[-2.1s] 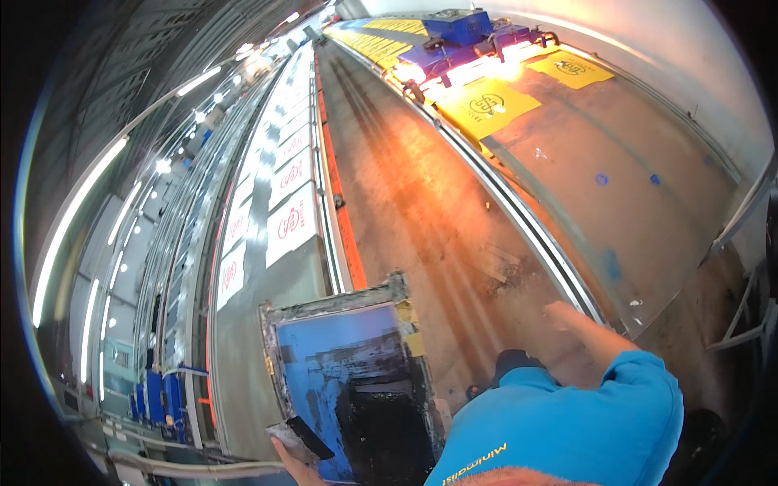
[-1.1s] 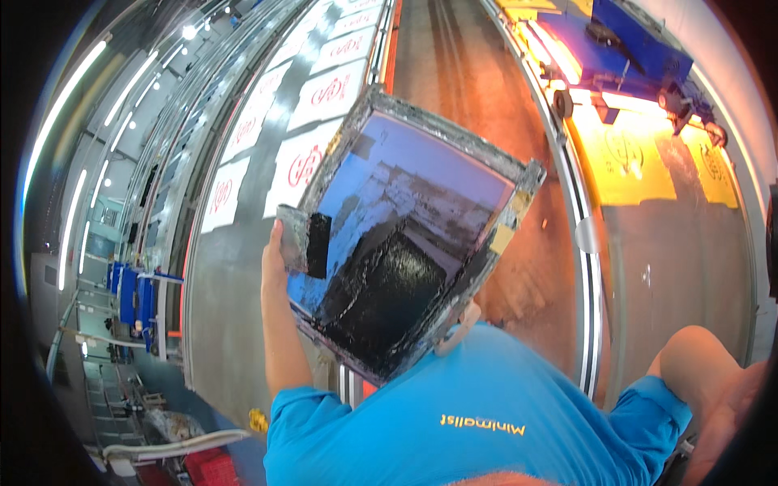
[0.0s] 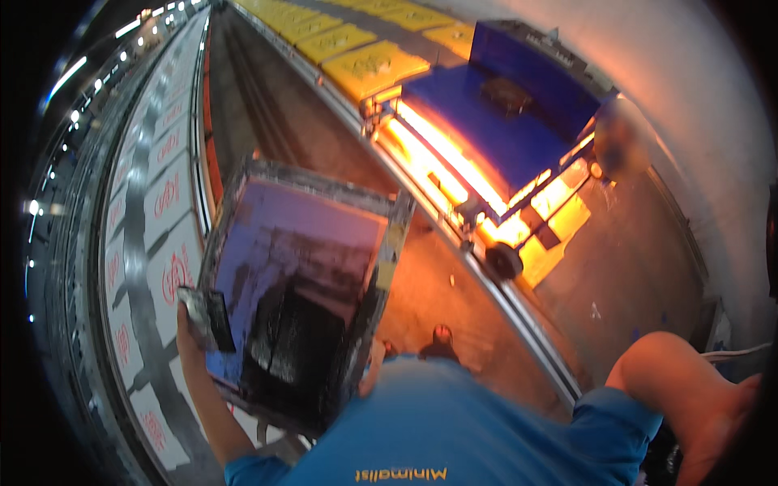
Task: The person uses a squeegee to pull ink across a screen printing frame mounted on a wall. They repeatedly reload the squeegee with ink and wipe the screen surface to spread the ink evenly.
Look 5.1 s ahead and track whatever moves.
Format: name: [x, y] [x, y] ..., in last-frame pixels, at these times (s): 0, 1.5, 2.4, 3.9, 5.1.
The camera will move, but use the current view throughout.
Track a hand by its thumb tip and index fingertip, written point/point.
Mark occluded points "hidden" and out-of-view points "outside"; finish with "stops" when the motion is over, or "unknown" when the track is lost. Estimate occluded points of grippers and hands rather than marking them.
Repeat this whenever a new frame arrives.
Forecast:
blue mesh screen printing frame: [304, 292] [294, 287] [286, 271] [588, 237] [576, 253]
metal-handled squeegee: [207, 318] [221, 318] [206, 281] [533, 216] [553, 268]
left hand: [180, 304]/[196, 294] [193, 308]/[208, 302] [181, 266]/[196, 259] [536, 191]/[533, 202] [554, 276]/[544, 261]
right hand: [627, 459]/[650, 453] [416, 292]/[412, 302] [341, 328]/[337, 309] [618, 291]/[618, 290] [602, 286]/[608, 287]

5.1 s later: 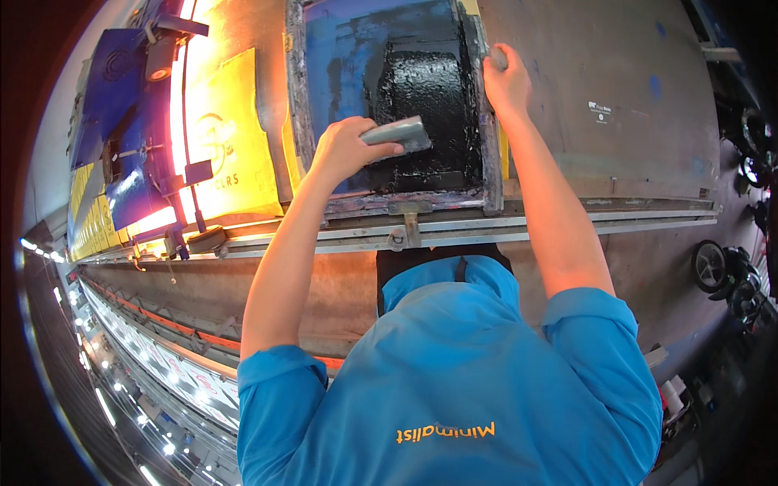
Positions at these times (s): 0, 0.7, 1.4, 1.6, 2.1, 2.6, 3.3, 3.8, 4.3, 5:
blue mesh screen printing frame: [389, 91] [376, 75] [372, 74] [372, 74] [372, 74] [372, 74] [379, 83] [359, 86] [236, 114] [217, 128]
metal-handled squeegee: [391, 137] [419, 53] [419, 50] [424, 129] [415, 35] [422, 157] [418, 62] [419, 162] [264, 179] [240, 177]
left hand: [401, 152]/[375, 142] [423, 65]/[398, 52] [407, 59]/[402, 52] [410, 126]/[408, 125] [411, 43]/[401, 40] [412, 163]/[417, 147] [412, 73]/[410, 60] [410, 191]/[415, 161] [257, 194]/[257, 176] [232, 191]/[232, 173]
right hand: [486, 57]/[496, 45] [483, 60]/[494, 48] [432, 53]/[435, 46] [442, 128]/[439, 122] [425, 41]/[428, 34] [443, 135]/[451, 116] [479, 65]/[479, 66] [470, 44]/[474, 33] [295, 87]/[302, 76] [272, 104]/[281, 87]

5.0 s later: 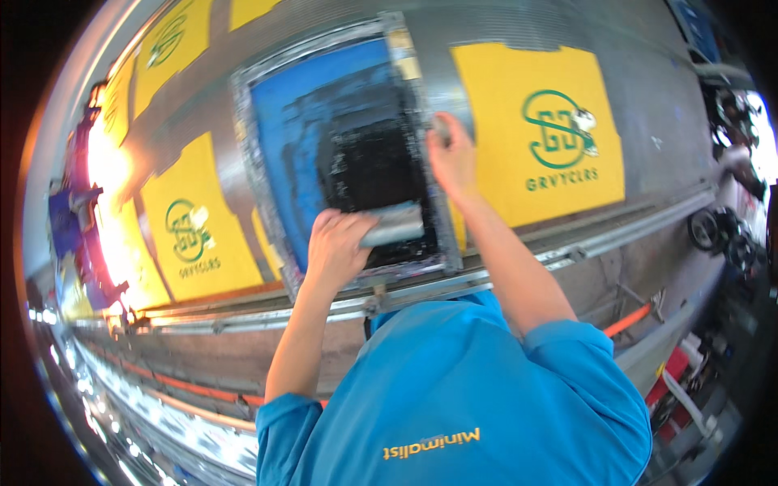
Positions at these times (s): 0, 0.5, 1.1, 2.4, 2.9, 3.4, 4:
blue mesh screen printing frame: [343, 152] [340, 164] [340, 164] [345, 159] [255, 192] [204, 211] [200, 222]
metal-handled squeegee: [383, 226] [367, 118] [373, 128] [387, 206] [305, 263] [229, 282] [199, 196]
left hand: [365, 247]/[372, 221] [366, 128]/[360, 123] [375, 143]/[361, 135] [374, 228]/[384, 207] [296, 282]/[297, 258] [221, 300]/[222, 280] [204, 203]/[204, 190]
right hand: [433, 131]/[442, 113] [380, 125]/[384, 115] [386, 136]/[391, 122] [441, 128]/[446, 119] [325, 150]/[339, 130] [243, 193]/[251, 177] [195, 199]/[203, 179]

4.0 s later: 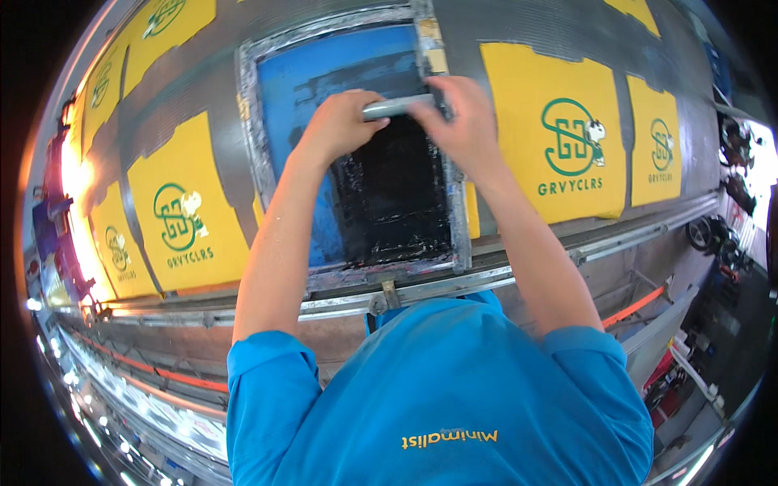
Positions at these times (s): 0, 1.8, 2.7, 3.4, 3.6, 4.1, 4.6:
blue mesh screen printing frame: [353, 146] [353, 146] [357, 147] [199, 196] [191, 199] [185, 201] [182, 206]
metal-handled squeegee: [391, 108] [409, 225] [412, 232] [210, 255] [179, 244] [194, 223] [200, 181]
left hand: [383, 121]/[380, 105] [395, 228]/[403, 213] [396, 256]/[414, 231] [214, 268]/[209, 257] [183, 254]/[182, 252] [200, 235]/[193, 234] [191, 192]/[193, 177]
right hand: [414, 108]/[429, 86] [421, 230]/[423, 216] [465, 109]/[466, 102] [263, 155]/[268, 146] [249, 163]/[258, 151] [244, 166]/[256, 152] [246, 170]/[257, 154]

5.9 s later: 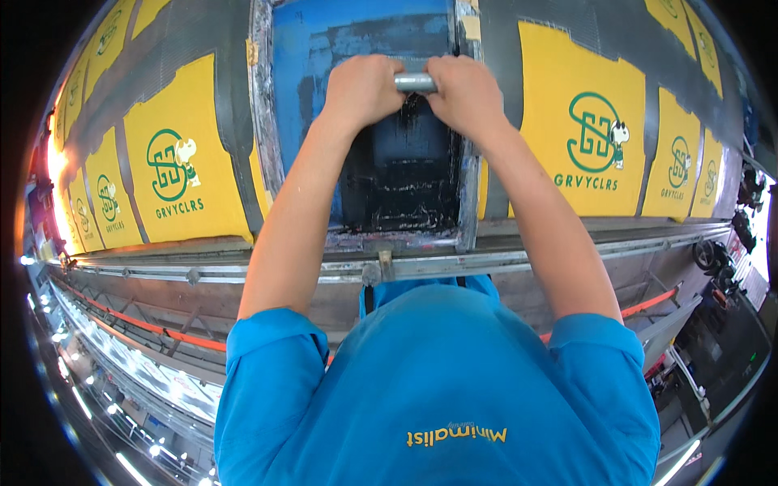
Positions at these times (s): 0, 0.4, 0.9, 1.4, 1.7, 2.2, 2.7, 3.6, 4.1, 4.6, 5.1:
blue mesh screen printing frame: [368, 115] [368, 115] [369, 106] [275, 123] [192, 145] [190, 144] [189, 150] [189, 150] [180, 151] [204, 138] [141, 172]
metal-handled squeegee: [413, 83] [409, 179] [410, 119] [344, 206] [232, 215] [192, 163] [188, 118] [201, 117] [204, 187] [211, 170] [169, 224]
left hand: [401, 92]/[398, 85] [398, 192]/[400, 178] [380, 140]/[404, 110] [326, 229]/[338, 197] [221, 231]/[223, 205] [185, 180]/[185, 158] [188, 127]/[192, 114] [197, 127]/[199, 118] [198, 198]/[200, 187] [198, 188]/[205, 164] [170, 241]/[165, 221]
right hand: [430, 90]/[431, 80] [438, 169]/[452, 149] [485, 91]/[492, 80] [420, 66]/[430, 53] [272, 110]/[282, 95] [239, 126]/[255, 106] [186, 132]/[192, 108] [207, 120]/[208, 110] [228, 142]/[244, 127] [266, 105]/[281, 92] [171, 131]/[185, 114]

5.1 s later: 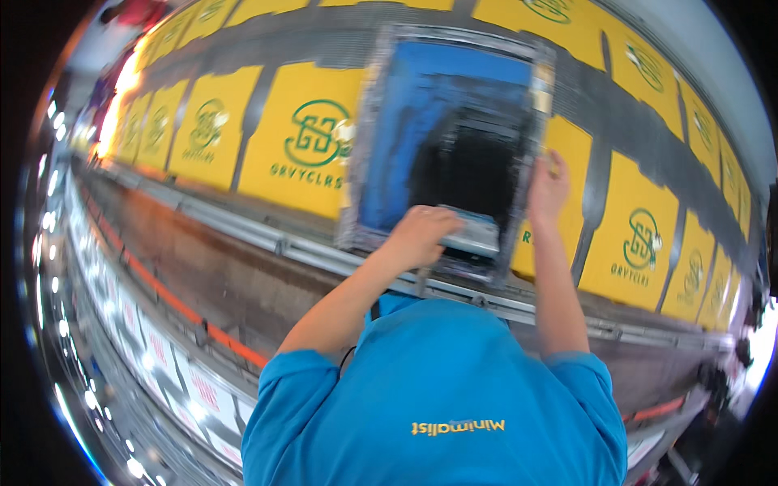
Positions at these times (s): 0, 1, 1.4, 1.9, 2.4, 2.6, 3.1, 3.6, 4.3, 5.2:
blue mesh screen printing frame: [447, 152] [322, 129] [318, 131] [318, 131] [318, 131] [318, 131] [341, 135] [307, 128] [234, 125] [226, 131]
metal-handled squeegee: [462, 231] [351, 114] [352, 112] [336, 151] [335, 184] [328, 190] [352, 125] [312, 203] [217, 167] [239, 127]
left hand: [436, 248]/[461, 225] [338, 120]/[346, 110] [342, 117]/[347, 111] [327, 160]/[328, 154] [323, 184]/[334, 176] [317, 196]/[326, 189] [339, 128]/[351, 120] [295, 221]/[308, 195] [206, 175]/[215, 162] [235, 129]/[240, 124]
right hand: [539, 157]/[547, 153] [389, 138]/[409, 130] [357, 120]/[365, 111] [342, 160]/[350, 152] [349, 191]/[346, 177] [338, 184]/[351, 176] [416, 138]/[426, 135] [390, 108]/[406, 104] [268, 118]/[280, 111] [242, 132]/[241, 125]

